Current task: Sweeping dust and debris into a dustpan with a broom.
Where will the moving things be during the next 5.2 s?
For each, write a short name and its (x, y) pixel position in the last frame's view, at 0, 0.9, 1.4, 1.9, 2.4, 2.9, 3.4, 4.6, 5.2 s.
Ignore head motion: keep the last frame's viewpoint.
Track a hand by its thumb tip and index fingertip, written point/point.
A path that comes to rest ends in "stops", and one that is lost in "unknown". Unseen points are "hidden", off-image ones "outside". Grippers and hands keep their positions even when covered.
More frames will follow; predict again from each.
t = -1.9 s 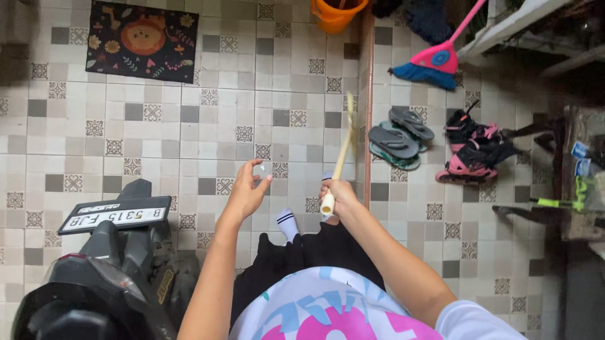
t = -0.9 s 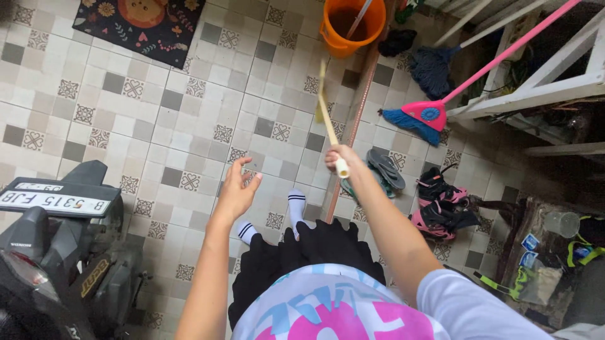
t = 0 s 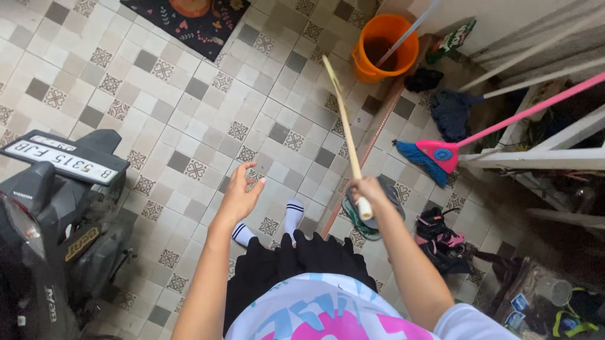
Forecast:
yellow broom with cream handle: (346, 130) (271, 153) (284, 174) (296, 128) (320, 145) (335, 93) (328, 57) (288, 21) (275, 43)
left hand: (263, 180)/(253, 162) (234, 184)/(221, 170) (220, 194)/(206, 181) (227, 190)/(213, 177) (242, 174)/(231, 159) (267, 100)/(259, 84) (255, 65)/(249, 50) (260, 87)/(243, 86) (276, 63)/(258, 60)
right hand: (351, 183)/(353, 186) (308, 185)/(313, 186) (313, 179)/(314, 182) (319, 169)/(322, 170) (338, 167)/(341, 172) (337, 120)/(339, 123) (328, 82)/(335, 87) (321, 23)/(320, 30) (315, 46)/(316, 50)

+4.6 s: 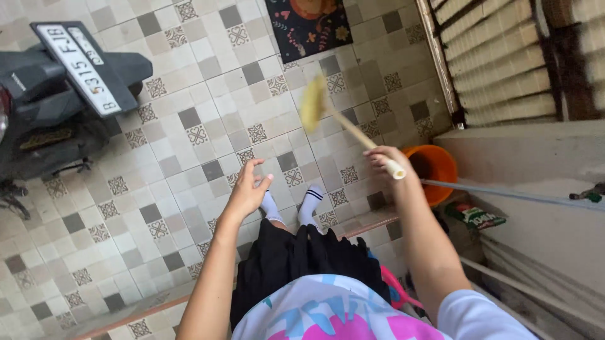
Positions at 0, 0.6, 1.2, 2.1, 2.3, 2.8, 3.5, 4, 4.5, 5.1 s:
yellow broom with cream handle: (348, 126) (317, 145) (450, 121) (481, 94) (500, 97) (473, 84) (442, 42) (460, 23) (482, 66) (343, 51)
left hand: (271, 176)/(261, 160) (299, 171)/(289, 153) (333, 144)/(328, 126) (380, 73)/(375, 57) (422, 61)/(416, 45) (447, 49)/(437, 27) (401, 38)/(388, 18) (410, 40)/(398, 23) (403, 44)/(392, 27) (302, 95)/(287, 82)
right hand: (371, 151)/(366, 154) (346, 174)/(344, 177) (433, 160)/(437, 162) (462, 137)/(461, 140) (515, 131)/(507, 134) (469, 125)/(465, 128) (465, 66)/(456, 69) (467, 60)/(459, 65) (476, 95)/(481, 99) (369, 86)/(370, 89)

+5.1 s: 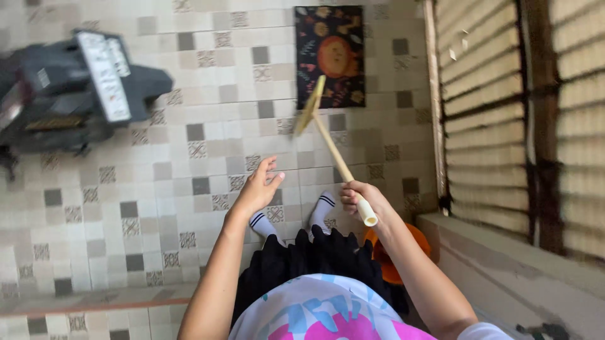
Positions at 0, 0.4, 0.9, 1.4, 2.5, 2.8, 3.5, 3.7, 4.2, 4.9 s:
yellow broom with cream handle: (331, 146) (173, 195) (147, 168) (275, 164) (351, 168) (311, 167) (429, 153) (389, 154) (431, 156) (358, 58)
left hand: (282, 175)/(274, 157) (179, 224)/(168, 209) (125, 253)/(114, 238) (172, 205)/(167, 187) (245, 184)/(242, 164) (289, 176)/(288, 156) (349, 165)/(345, 146) (364, 159)/(361, 140) (375, 133)/(372, 114) (340, 37)/(335, 21)
right hand: (346, 183)/(346, 186) (206, 218)/(212, 217) (175, 180)/(174, 183) (304, 186)/(296, 191) (353, 209)/(350, 211) (330, 214)/(324, 212) (416, 193)/(417, 192) (401, 203)/(394, 202) (429, 191)/(428, 194) (381, 92)/(378, 96)

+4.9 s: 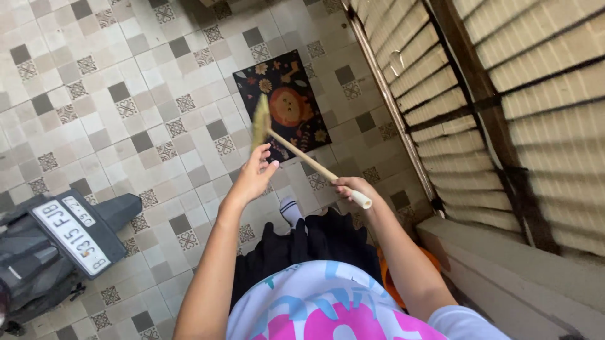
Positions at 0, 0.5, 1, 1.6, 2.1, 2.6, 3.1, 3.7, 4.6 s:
yellow broom with cream handle: (302, 157) (351, 111) (340, 109) (319, 119) (365, 143) (358, 162) (399, 154) (371, 114) (317, 64)
left hand: (277, 165)/(268, 147) (250, 129)/(241, 115) (258, 119)/(250, 103) (268, 139)/(260, 123) (289, 140)/(284, 124) (314, 150)/(310, 133) (314, 151)/(310, 134) (295, 119)/(287, 104) (272, 106)/(257, 99)
right hand: (335, 182)/(333, 185) (385, 129)/(381, 134) (364, 127)/(359, 133) (347, 150)/(342, 154) (387, 175)/(386, 181) (394, 202)/(385, 204) (402, 195)/(402, 194) (392, 140)/(391, 145) (348, 94)/(353, 90)

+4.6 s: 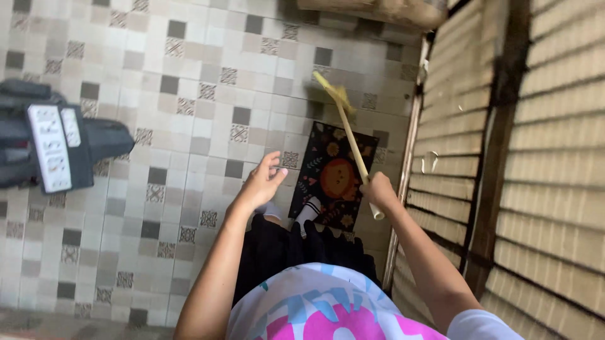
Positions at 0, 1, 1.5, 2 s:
yellow broom with cream handle: (353, 144) (237, 120) (142, 171) (112, 34)
left hand: (286, 171)/(278, 153) (154, 165)/(143, 153) (97, 186)/(83, 179) (34, 93)/(25, 92)
right hand: (362, 188)/(369, 186) (272, 155)/(280, 155) (179, 163)/(183, 167) (148, 38)/(161, 44)

